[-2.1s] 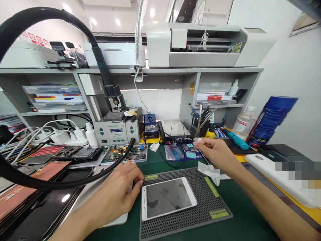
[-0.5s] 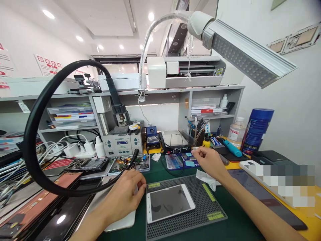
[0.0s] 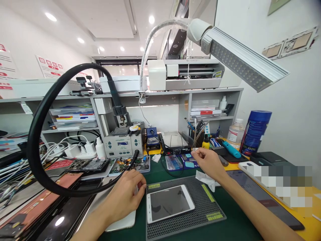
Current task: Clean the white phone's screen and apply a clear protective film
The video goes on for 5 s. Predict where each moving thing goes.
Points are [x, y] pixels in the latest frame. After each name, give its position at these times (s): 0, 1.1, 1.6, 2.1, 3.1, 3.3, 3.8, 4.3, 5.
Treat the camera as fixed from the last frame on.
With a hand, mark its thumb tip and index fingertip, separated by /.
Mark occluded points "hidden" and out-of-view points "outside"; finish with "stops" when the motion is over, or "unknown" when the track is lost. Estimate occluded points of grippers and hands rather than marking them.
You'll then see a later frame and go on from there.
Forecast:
left hand: [145, 183]/[145, 190] [148, 184]/[147, 191] [142, 177]/[143, 182] [126, 170]/[128, 180] [110, 164]/[115, 172] [114, 164]/[117, 173] [136, 146]/[137, 156] [140, 160]/[138, 169] [143, 169]/[148, 174]
right hand: [192, 151]/[199, 160] [195, 149]/[201, 159] [196, 149]/[201, 159] [196, 149]/[201, 158] [201, 146]/[204, 155] [199, 152]/[202, 159] [209, 144]/[205, 145] [187, 160]/[202, 166] [180, 189]/[177, 176]

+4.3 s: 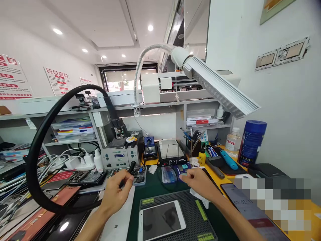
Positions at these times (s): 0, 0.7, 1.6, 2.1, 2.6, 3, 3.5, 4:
left hand: [132, 176]/[131, 185] [135, 186]/[139, 192] [134, 184]/[136, 191] [133, 181]/[133, 188] [133, 180]/[132, 186] [134, 182]/[135, 188] [145, 201]/[147, 192] [149, 204]/[144, 197]
right hand: [180, 175]/[194, 181] [172, 206]/[170, 191] [169, 204]/[170, 196] [163, 211]/[165, 198] [151, 223]/[153, 198] [148, 220]/[151, 198] [159, 196]/[154, 194] [161, 194]/[155, 194]

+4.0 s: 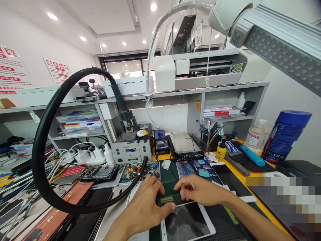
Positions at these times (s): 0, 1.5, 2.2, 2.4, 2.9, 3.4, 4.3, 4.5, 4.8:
left hand: [172, 207]/[164, 198] [168, 216]/[160, 211] [164, 205]/[160, 210] [171, 225]/[161, 211] [172, 209]/[160, 210] [175, 209]/[161, 211] [167, 205]/[161, 210] stops
right hand: [183, 194]/[175, 193] [179, 193]/[175, 194] [178, 193]/[175, 195] [179, 193]/[175, 195] [178, 193]/[175, 195] [179, 193]/[175, 195] [194, 205]/[180, 193] [199, 208]/[183, 194] [196, 210]/[184, 194]

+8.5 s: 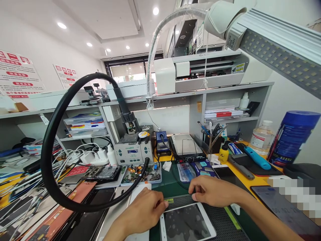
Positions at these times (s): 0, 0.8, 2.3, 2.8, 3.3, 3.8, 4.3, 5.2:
left hand: [167, 203]/[159, 214] [173, 207]/[163, 214] [170, 228]/[164, 215] [171, 228]/[164, 214] [171, 229]/[163, 214] [172, 230]/[164, 214] stops
right hand: [195, 198]/[193, 198] [195, 200]/[192, 197] [212, 232]/[189, 194] [206, 240]/[184, 196] outside/[178, 195] [194, 235]/[180, 197] [194, 232]/[180, 197] [187, 240]/[174, 205]

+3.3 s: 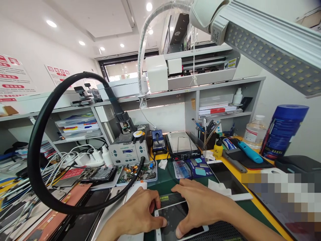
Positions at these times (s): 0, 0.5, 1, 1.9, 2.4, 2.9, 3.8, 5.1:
clear protective film: [180, 220] [180, 222] [180, 221] [178, 221] [172, 220] [174, 221] [171, 220] [176, 226]
left hand: [165, 226]/[158, 212] [166, 227]/[159, 212] [166, 228]/[158, 212] [166, 229]/[158, 213] [164, 226]/[157, 214] [155, 209]/[156, 214] [158, 202]/[151, 215] [158, 204]/[149, 215]
right hand: outside/[173, 192] [187, 231]/[174, 194] [188, 228]/[175, 195] [180, 235]/[168, 202] [163, 237]/[163, 209] [166, 234]/[163, 207] [161, 226]/[162, 207] [162, 212]/[162, 200]

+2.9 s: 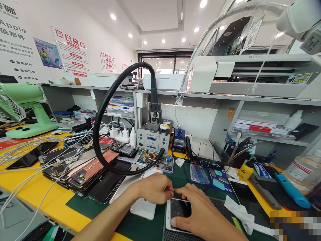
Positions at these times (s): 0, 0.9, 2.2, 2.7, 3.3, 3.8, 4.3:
clear protective film: [185, 214] [182, 211] [187, 219] [190, 217] stops
left hand: [169, 196]/[169, 200] [173, 191]/[164, 199] [173, 193]/[164, 198] [173, 225]/[169, 200] [183, 234]/[174, 201] [193, 232]/[176, 202] [179, 237]/[174, 201]
right hand: [177, 221]/[176, 197] [172, 212]/[175, 198] [176, 201]/[176, 192] [192, 193]/[192, 201] [194, 196]/[190, 200] stops

